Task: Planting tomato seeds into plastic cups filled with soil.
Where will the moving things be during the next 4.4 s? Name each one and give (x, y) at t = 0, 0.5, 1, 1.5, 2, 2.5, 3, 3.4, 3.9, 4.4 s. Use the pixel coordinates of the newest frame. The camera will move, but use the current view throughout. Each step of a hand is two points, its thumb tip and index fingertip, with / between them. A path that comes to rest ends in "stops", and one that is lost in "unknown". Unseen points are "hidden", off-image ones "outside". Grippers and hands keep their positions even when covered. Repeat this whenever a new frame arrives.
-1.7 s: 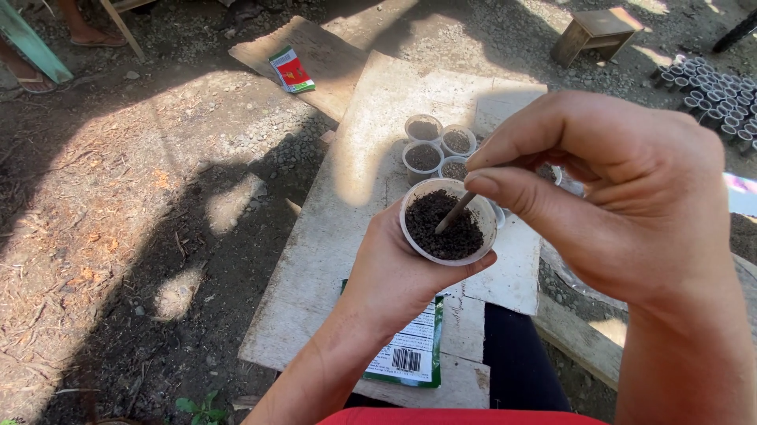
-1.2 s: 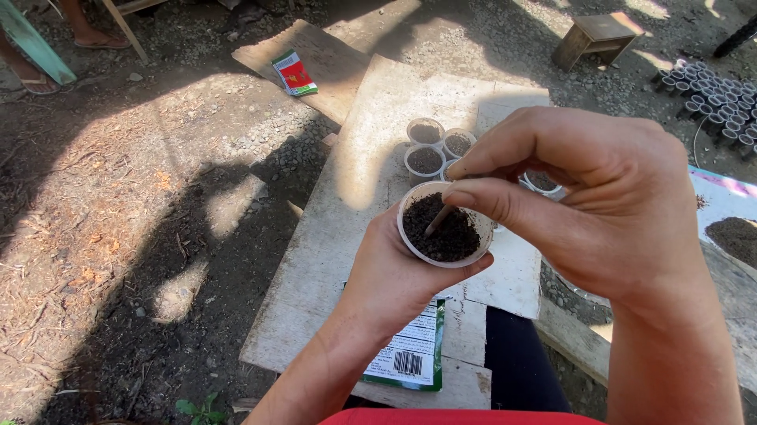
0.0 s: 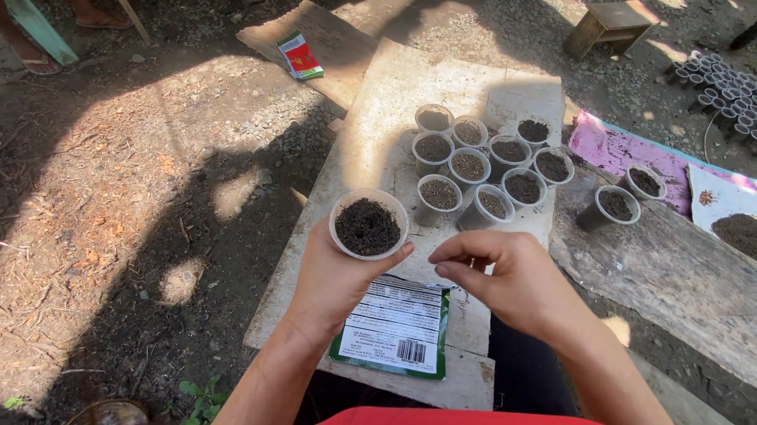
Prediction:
clear plastic cup of soil: (368, 226) (379, 236) (403, 235) (411, 217) (409, 172) (413, 161) (406, 167) (407, 175) (418, 183) (427, 178)
large green-edged foil seed packet: (394, 325) (413, 297) (435, 323) (457, 275) (436, 254) (424, 246) (422, 252) (416, 262) (433, 268) (425, 268)
left hand: (412, 251)/(393, 220) (417, 258)/(401, 229) (439, 259)/(426, 223) (445, 235)/(431, 207) (452, 194)/(434, 158) (458, 184)/(441, 148) (456, 191)/(438, 153) (451, 199)/(435, 166) (448, 211)/(424, 162) (452, 215)/(449, 176)
right hand: (443, 273)/(434, 257) (431, 255)/(421, 230) (457, 256)/(439, 237) (445, 247)/(442, 227) (454, 207)/(447, 185) (464, 189)/(456, 168) (462, 196)/(451, 169) (456, 208)/(446, 178) (453, 218)/(445, 192) (471, 217)/(452, 203)

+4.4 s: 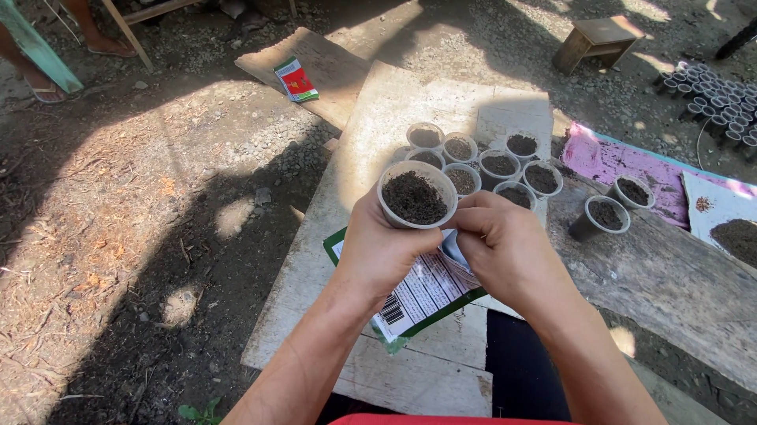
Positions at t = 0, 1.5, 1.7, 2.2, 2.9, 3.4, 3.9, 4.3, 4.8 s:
clear plastic cup of soil: (416, 197) (399, 184) (400, 185) (414, 199) (408, 201) (413, 206) (422, 211) (431, 227) (421, 206)
large green-edged foil seed packet: (416, 284) (417, 260) (409, 266) (410, 273) (408, 273) (408, 279) (414, 284) (417, 297) (409, 291)
left hand: (441, 233)/(437, 195) (419, 223)/(421, 201) (423, 226)/(428, 199) (428, 236)/(431, 203) (426, 238)/(430, 206) (431, 241)/(434, 210) (439, 246)/(441, 212) (443, 258)/(446, 225) (438, 244)/(441, 209)
right hand: (461, 234)/(443, 220) (447, 259)/(431, 240) (450, 293)/(449, 291) (443, 280)/(447, 280) (443, 281)/(449, 284) (454, 288)/(453, 297) (449, 290)/(451, 297) (446, 299)/(444, 306) (460, 296)/(459, 303)

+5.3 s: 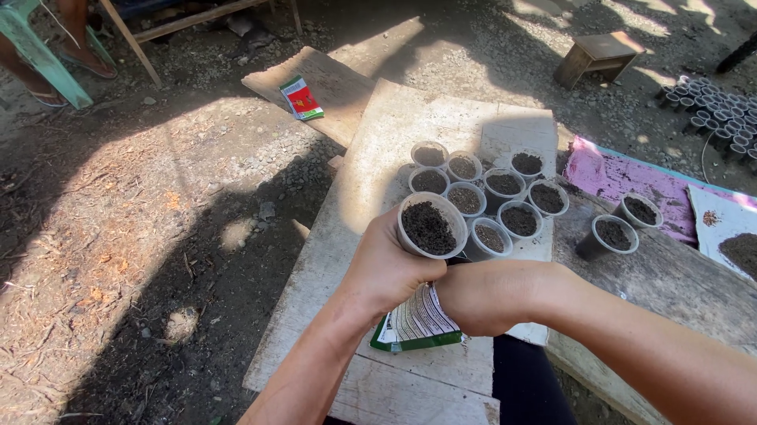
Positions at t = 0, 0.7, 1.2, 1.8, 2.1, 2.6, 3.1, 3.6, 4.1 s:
clear plastic cup of soil: (431, 227) (404, 209) (418, 221) (421, 224) (421, 222) (410, 209) (402, 205) (357, 181) (381, 191)
large green-edged foil seed packet: (416, 316) (444, 316) (412, 297) (413, 300) (418, 297) (409, 290) (411, 290) (424, 258) (433, 261)
left hand: (445, 265)/(451, 226) (423, 249)/(424, 213) (433, 257)/(434, 222) (436, 259)/(439, 226) (439, 257)/(441, 222) (429, 245)/(431, 209) (422, 238)/(424, 200) (392, 223)/(390, 202) (412, 230)/(405, 192)
right hand: (477, 319)/(472, 323) (467, 291)/(468, 290) (457, 297)/(457, 306) (456, 299)/(457, 311) (463, 297)/(463, 308) (449, 288)/(447, 293) (455, 279)/(454, 279) (424, 227)/(409, 210) (453, 176)/(429, 154)

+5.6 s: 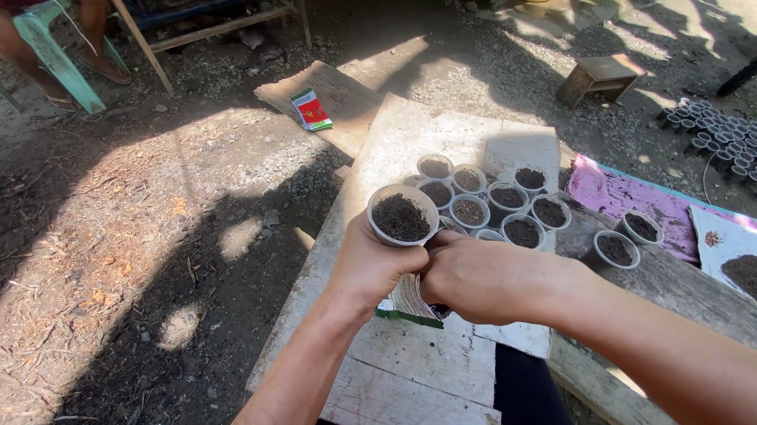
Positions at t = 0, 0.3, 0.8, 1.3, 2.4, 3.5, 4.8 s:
clear plastic cup of soil: (402, 216) (410, 228) (418, 232) (416, 230) (408, 221) (402, 216) (416, 211)
large green-edged foil seed packet: (410, 297) (411, 302) (413, 301) (410, 299) (408, 295) (406, 293) (459, 286)
left hand: (426, 256)/(426, 225) (429, 261)/(430, 227) (431, 264)/(434, 231) (430, 262)/(431, 230) (424, 252)/(425, 221) (420, 246)/(421, 209) (447, 255)/(446, 210)
right hand: (456, 295)/(458, 302) (446, 297)/(449, 300) (448, 298)/(448, 308) (453, 300)/(450, 309) (447, 291)/(449, 301) (444, 295)/(449, 289) (443, 203)/(463, 134)

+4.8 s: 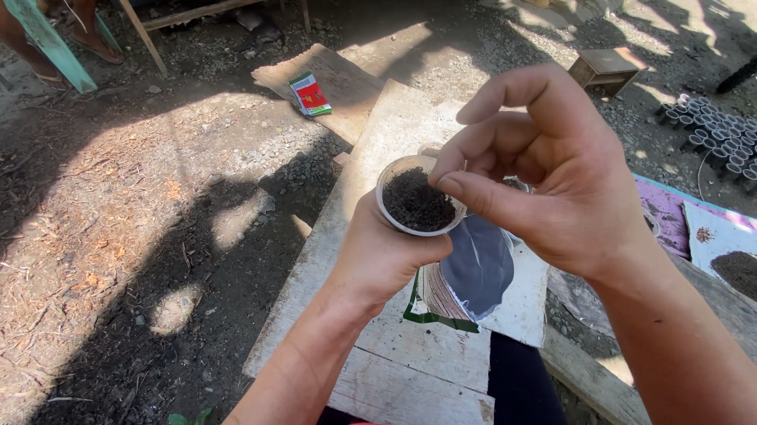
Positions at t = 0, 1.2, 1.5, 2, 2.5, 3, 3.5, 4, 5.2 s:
clear plastic cup of soil: (420, 197) (420, 200) (418, 200) (420, 199) (416, 196) (415, 197) (412, 195) (411, 196) (518, 123)
large green-edged foil seed packet: (461, 274) (465, 280) (463, 279) (463, 275) (464, 272) (463, 275) (458, 278) (459, 281) (456, 302)
left hand: (450, 242)/(451, 197) (452, 246)/(450, 202) (452, 243)/(448, 195) (451, 242)/(448, 208) (448, 245)/(447, 210) (446, 248)/(445, 211) (441, 243)/(443, 199) (440, 247)/(441, 215) (438, 272)/(441, 217)
right hand: (451, 188)/(475, 115) (462, 201)/(421, 196) (456, 200)/(416, 209) (474, 178)/(444, 194) (502, 197)/(424, 199) (492, 196)/(424, 199) (496, 184)/(422, 174) (514, 194)/(439, 206) (513, 138)/(517, 91)

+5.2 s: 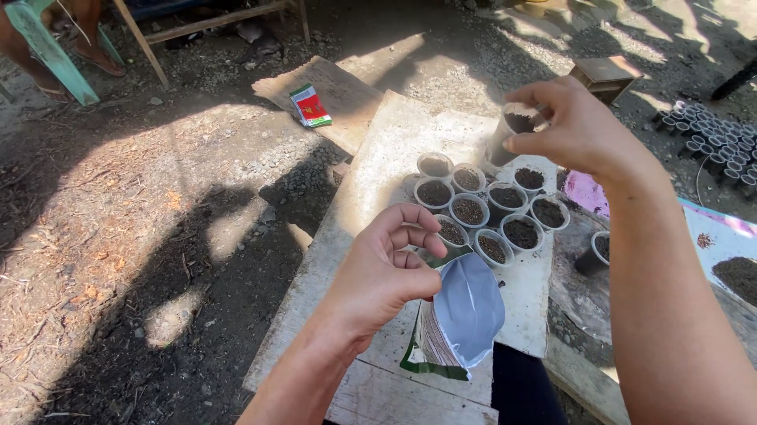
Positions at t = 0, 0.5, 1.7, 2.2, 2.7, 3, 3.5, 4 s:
clear plastic cup of soil: (513, 131) (493, 159) hidden (505, 172) stops
large green-edged foil seed packet: (455, 314) (460, 316) (462, 314) (454, 308) (432, 296) (420, 259) (427, 252) (426, 238)
left hand: (436, 284)/(439, 228) (439, 286)/(443, 236) (440, 283)/(443, 237) (433, 280)/(436, 238) (427, 261)/(424, 221) (370, 219)/(392, 206) (400, 297)/(404, 222) (419, 279)/(413, 234)
right hand: (509, 146)/(511, 100) (489, 180)/(485, 146) (472, 189)/(472, 180) (462, 234)/(452, 231) (469, 248)/(454, 238) (478, 242)/(468, 232) (489, 228)/(479, 213) (488, 213)/(480, 196)

